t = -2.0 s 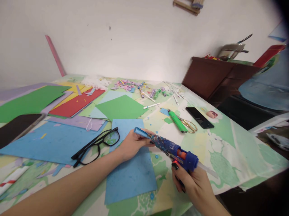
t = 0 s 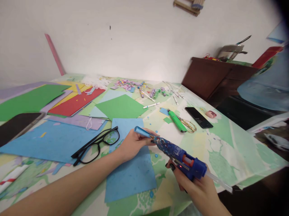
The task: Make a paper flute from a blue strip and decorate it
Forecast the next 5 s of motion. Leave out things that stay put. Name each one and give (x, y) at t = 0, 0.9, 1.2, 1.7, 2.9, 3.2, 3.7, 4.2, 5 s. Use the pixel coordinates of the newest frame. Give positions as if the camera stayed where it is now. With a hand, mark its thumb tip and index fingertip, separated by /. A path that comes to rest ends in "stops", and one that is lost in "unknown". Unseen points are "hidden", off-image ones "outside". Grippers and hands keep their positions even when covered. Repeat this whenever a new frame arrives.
blue paper flute: (147, 134) (144, 134) (141, 133) (140, 132) (140, 131) (140, 132) (140, 133) (144, 134) (148, 134)
blue hot glue gun: (182, 160) (177, 156) (175, 157) (174, 156) (172, 158) (171, 158) (170, 157) (176, 159) (184, 161)
right hand: (173, 166)/(178, 173) (168, 162)/(170, 170) (165, 163)/(168, 170) (165, 163)/(168, 171) (167, 166)/(163, 164) (166, 164)/(162, 164) (163, 164)/(163, 164) (170, 165)/(167, 164) (181, 168)/(182, 176)

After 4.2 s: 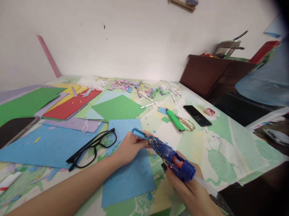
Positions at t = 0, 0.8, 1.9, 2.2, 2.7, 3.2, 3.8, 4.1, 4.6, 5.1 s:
blue paper flute: (141, 135) (145, 135) (149, 133) (148, 133) (149, 133) (148, 133) (157, 136) (166, 136) (172, 139) (179, 141)
blue hot glue gun: (173, 160) (182, 162) (210, 165) (228, 150) stops
left hand: (154, 142)/(158, 139) (154, 139)/(156, 136) (150, 133)/(151, 131) (149, 131)/(150, 130) (150, 132)/(150, 131) (150, 132)/(151, 131) (164, 141)/(159, 146) (170, 138)/(163, 144) (169, 138)/(165, 147) (169, 125)/(179, 118)
right hand: (168, 167)/(164, 165) (179, 169)/(181, 177) (205, 172)/(206, 172) (226, 159)/(233, 158) (169, 151)/(169, 136) (164, 149)/(162, 145) (158, 154)/(158, 140) (185, 128)/(182, 117) (177, 124)/(176, 118) (178, 123)/(179, 118)

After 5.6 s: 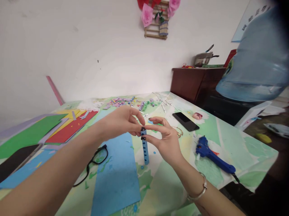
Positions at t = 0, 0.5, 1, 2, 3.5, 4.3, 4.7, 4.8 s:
blue paper flute: (145, 146) (145, 147) (148, 146) (147, 145) (157, 134) (151, 142) (149, 139) (149, 139)
left hand: (144, 128)/(146, 127) (142, 128)/(144, 128) (145, 130)/(147, 132) (142, 126)/(145, 132) (144, 131)/(140, 121) (140, 161)/(143, 158) (140, 161)/(145, 156) (140, 161)/(145, 156)
right hand: (143, 135)/(143, 126) (143, 140)/(144, 133) (146, 138)/(143, 137) (144, 147)/(144, 143) (151, 143)/(149, 138) (147, 151)/(147, 144) (143, 152)/(141, 147) (142, 151)/(141, 147)

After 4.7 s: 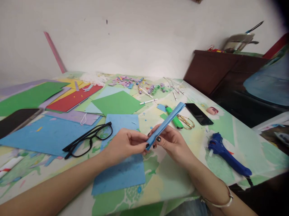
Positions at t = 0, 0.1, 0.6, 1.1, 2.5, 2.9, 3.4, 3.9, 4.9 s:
blue paper flute: (165, 125) (165, 125) (164, 123) (166, 122) (164, 121) (159, 122) (156, 124) (143, 122) (133, 126)
left hand: (151, 146)/(156, 142) (150, 146)/(156, 142) (151, 144)/(158, 141) (153, 144)/(155, 141) (154, 146)/(155, 143) (154, 148)/(152, 145) (151, 144)/(152, 144) (151, 137)/(152, 133) (148, 136)/(147, 131)
right hand: (157, 138)/(154, 132) (156, 137)/(153, 132) (158, 133)/(155, 129) (153, 139)/(156, 131) (154, 138)/(153, 126) (152, 141)/(153, 137) (152, 139)/(151, 139) (156, 139)/(150, 131) (157, 140)/(152, 140)

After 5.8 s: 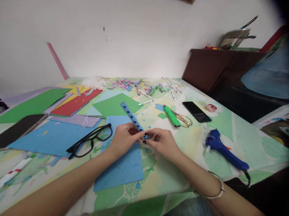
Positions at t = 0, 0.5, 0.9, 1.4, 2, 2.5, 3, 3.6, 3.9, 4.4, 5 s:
blue paper flute: (134, 121) (145, 122) (147, 122) (148, 122) (146, 120) (147, 121) (149, 123) (149, 127) (148, 126) (148, 127) (148, 133)
left hand: (147, 133)/(139, 136) (149, 137)/(147, 137) (148, 136)/(147, 137) (148, 136)/(148, 138) (150, 137)/(149, 133) stops
right hand: (147, 141)/(142, 136) (147, 140)/(146, 144) (147, 140)/(146, 141) (146, 140)/(146, 141) (148, 131)/(145, 127) (148, 126)/(147, 125) (150, 129)/(147, 124) (150, 127)/(147, 126) (150, 126)/(147, 124) (148, 122)/(145, 119) (148, 118)/(145, 111)

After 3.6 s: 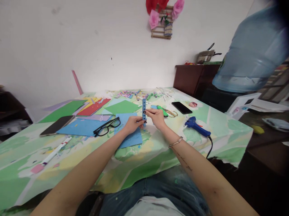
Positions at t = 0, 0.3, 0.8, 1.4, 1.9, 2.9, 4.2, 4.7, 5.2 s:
blue paper flute: (144, 114) (144, 114) (144, 114) (143, 114) (144, 114) (144, 112) (143, 114) (139, 116) (136, 115)
right hand: (144, 112)/(143, 112) (144, 111)/(143, 111) (143, 108)/(141, 107) (142, 103)/(140, 102) (141, 101)/(141, 101) (142, 115)/(144, 116) (147, 128)/(145, 123) (142, 133)/(140, 124) (145, 133)/(143, 125)

